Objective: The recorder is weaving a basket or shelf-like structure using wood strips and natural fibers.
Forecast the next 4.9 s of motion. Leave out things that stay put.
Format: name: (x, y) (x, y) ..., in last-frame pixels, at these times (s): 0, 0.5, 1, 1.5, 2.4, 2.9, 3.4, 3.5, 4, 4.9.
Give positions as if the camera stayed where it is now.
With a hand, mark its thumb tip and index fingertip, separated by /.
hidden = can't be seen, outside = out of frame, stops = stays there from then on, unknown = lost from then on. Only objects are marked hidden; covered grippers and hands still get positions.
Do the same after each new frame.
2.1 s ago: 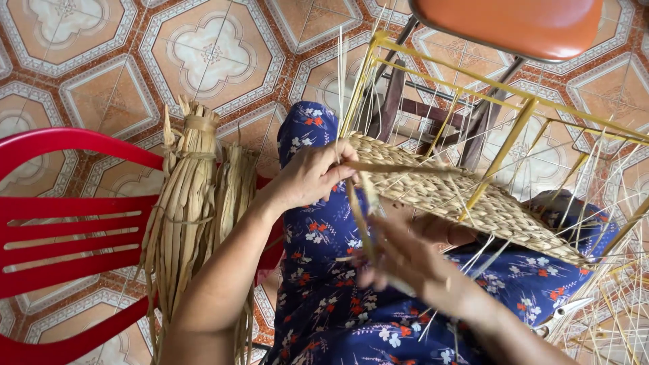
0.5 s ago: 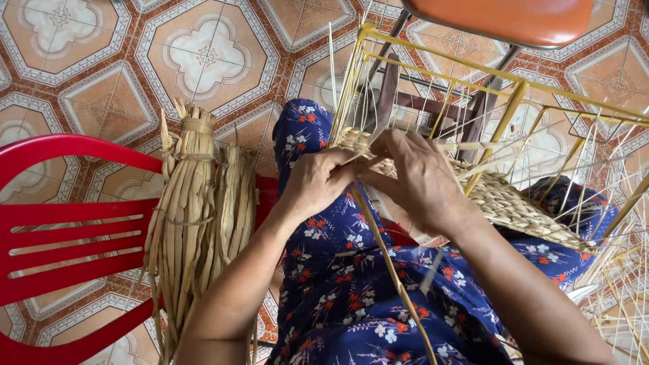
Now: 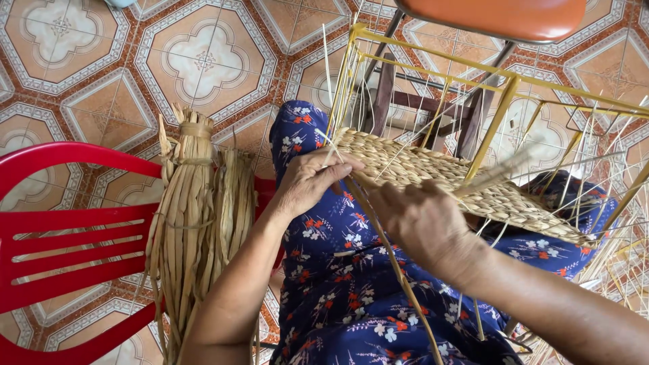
yellow wire-frame basket with woven base: (464, 172) (475, 171) (473, 171) (471, 172) (473, 173) (473, 173) (473, 168) (473, 169) (476, 171) (485, 173)
left hand: (349, 165)/(360, 165) (360, 173)/(350, 154) (362, 168)/(353, 151) (357, 159)/(340, 147) (364, 169)/(360, 161) (375, 167)/(373, 166) (382, 185)/(372, 161) (387, 179)/(383, 163) (382, 157)/(378, 156) (395, 174)/(390, 168)
right hand: (403, 212)/(379, 185) (447, 243)/(423, 204) (513, 250)/(483, 223) (398, 249)/(381, 218) (394, 192)/(389, 168) (393, 186)/(397, 161) (396, 185)/(404, 176) (400, 191)/(405, 177) (418, 242)/(413, 238) (435, 207)/(420, 188)

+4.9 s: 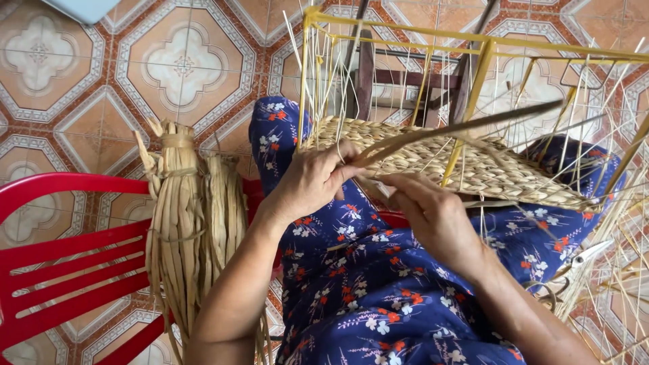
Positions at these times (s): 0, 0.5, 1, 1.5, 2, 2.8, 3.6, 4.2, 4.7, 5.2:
yellow wire-frame basket with woven base: (446, 152) (443, 153) (445, 147) (441, 150) (442, 148) (440, 147) (445, 147) (437, 147) stops
left hand: (359, 166)/(352, 160) (344, 157)/(343, 159) (366, 163)/(360, 162) (374, 176)/(371, 165) (368, 151)/(369, 151) (371, 160)/(369, 162) (388, 168)/(387, 169) (384, 163)/(385, 159) (242, 175)/(242, 163) (207, 221)/(197, 227)
right hand: (400, 195)/(384, 178) (378, 206)/(371, 202) (398, 170)/(396, 153) (399, 180)/(399, 173) (430, 265)/(421, 248) (356, 278)/(353, 264) (407, 173)/(422, 164) (424, 201)/(418, 193) (445, 223)/(438, 207) (416, 242)/(409, 222)

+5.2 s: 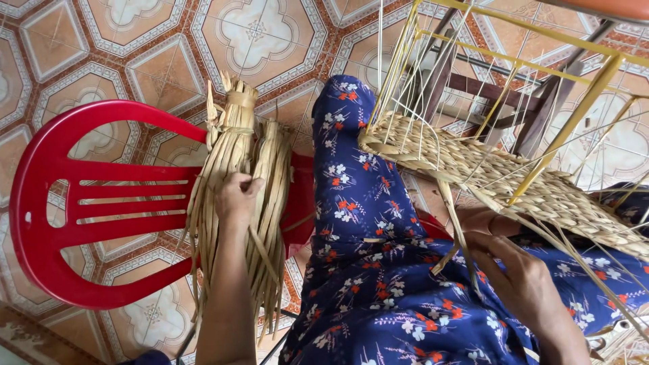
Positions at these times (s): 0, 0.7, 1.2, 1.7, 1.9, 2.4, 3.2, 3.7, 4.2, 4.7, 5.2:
yellow wire-frame basket with woven base: (507, 162) (507, 162) (507, 162) (507, 162) (507, 162) (507, 162) (524, 167) (522, 163) (520, 164) (521, 168) (526, 168)
long dried fiber strand: hidden hidden (259, 199) (253, 207) (331, 239) (523, 307) (592, 265) (607, 257) (587, 254) (626, 289) (595, 293)
left hand: (260, 181)/(250, 184) (242, 172)/(232, 166) (264, 184)/(258, 181) (253, 188)/(269, 178) (325, 229)/(343, 228) (403, 214)/(415, 208) (474, 174)/(472, 167) (460, 187)/(465, 187) (473, 170)/(469, 165) (479, 192)/(492, 185) (487, 186)/(490, 180)
right hand: (478, 256)/(474, 234) (477, 267)/(474, 240) (469, 267)/(464, 241) (443, 250)/(438, 225) (415, 234)/(413, 190) (618, 325)/(595, 307) (494, 204)/(501, 193) (484, 182)/(498, 166) (490, 221)/(501, 208) (519, 216)/(518, 201) (508, 211)/(521, 178)

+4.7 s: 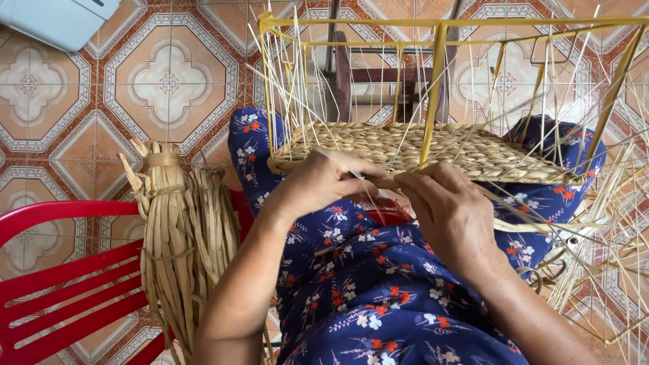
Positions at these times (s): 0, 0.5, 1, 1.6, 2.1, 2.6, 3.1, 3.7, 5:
long dried fiber strand: (507, 225) (487, 238) (450, 239) (438, 229) (434, 226) (532, 187) (518, 236) (520, 226) (542, 149)
left hand: (372, 180)/(380, 170) (376, 173)/(374, 167) (377, 156)/(374, 157) (390, 175)/(380, 163) (383, 161)/(376, 152) (397, 170)/(390, 167) (387, 174)/(384, 164) (385, 177)/(382, 166) (386, 165)/(382, 156)
right hand: (407, 191)/(401, 178) (400, 189)/(395, 157) (408, 170)/(401, 141) (401, 176)/(413, 160) (423, 232)/(433, 202) (444, 229)/(443, 209) (440, 187)/(462, 168) (430, 169)/(435, 162) (403, 220)/(403, 199)

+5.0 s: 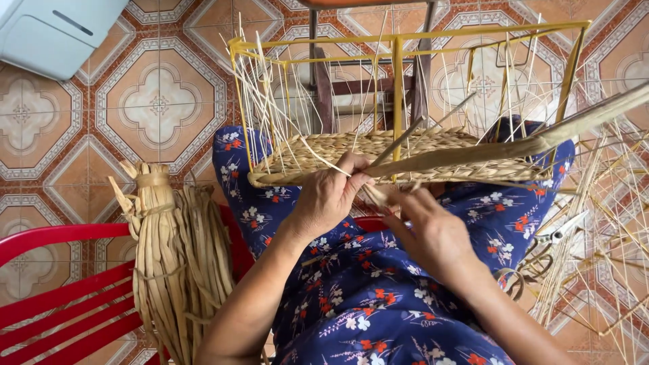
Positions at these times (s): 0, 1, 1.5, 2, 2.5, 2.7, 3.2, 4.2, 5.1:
long dried fiber strand: (512, 150) (533, 163) (523, 167) (522, 171) (529, 170) (513, 208) (448, 269) (440, 256) (435, 241)
left hand: (367, 174)/(363, 166) (377, 178)/(380, 169) (382, 185)/(371, 166) (384, 170)/(384, 166) (390, 170)/(384, 167) (388, 166)/(381, 161) (388, 166)/(380, 158) (376, 166)/(376, 164) (368, 182)/(382, 162)
right hand: (387, 227)/(386, 206) (405, 185)/(407, 165) (406, 195)/(407, 182) (409, 196)/(409, 184) (426, 181)/(430, 162) (407, 206)/(416, 201) (411, 186)/(408, 159) (393, 163)/(396, 157) (442, 195)/(451, 170)

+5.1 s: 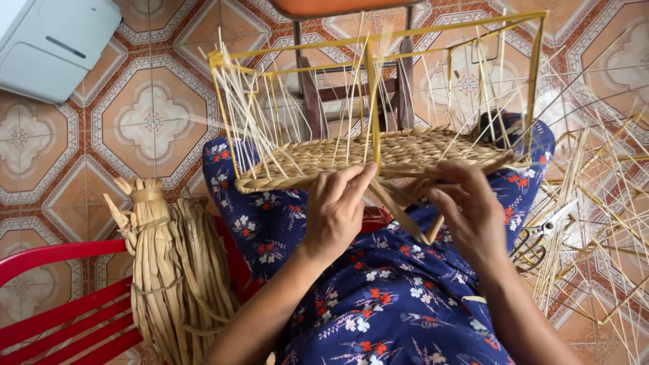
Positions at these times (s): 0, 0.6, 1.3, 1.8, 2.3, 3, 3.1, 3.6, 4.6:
long dried fiber strand: (428, 239) (490, 233) (507, 178) (498, 155) (458, 270) (440, 268) (443, 267) (418, 246) (418, 246)
left hand: (359, 183)/(370, 163) (362, 186)/(384, 168) (378, 172)/(377, 166) (382, 177)/(382, 164) (362, 186)/(375, 179) (355, 184)/(361, 162) (348, 177)/(362, 156) (336, 175)/(360, 167) (188, 249)/(188, 252)
right hand: (432, 193)/(440, 168) (510, 255)/(502, 225) (396, 177)/(384, 166) (445, 141)/(442, 139) (450, 220)/(441, 215) (409, 164)/(409, 158) (409, 165)/(411, 160) (402, 179)/(403, 166) (380, 257)/(374, 246)

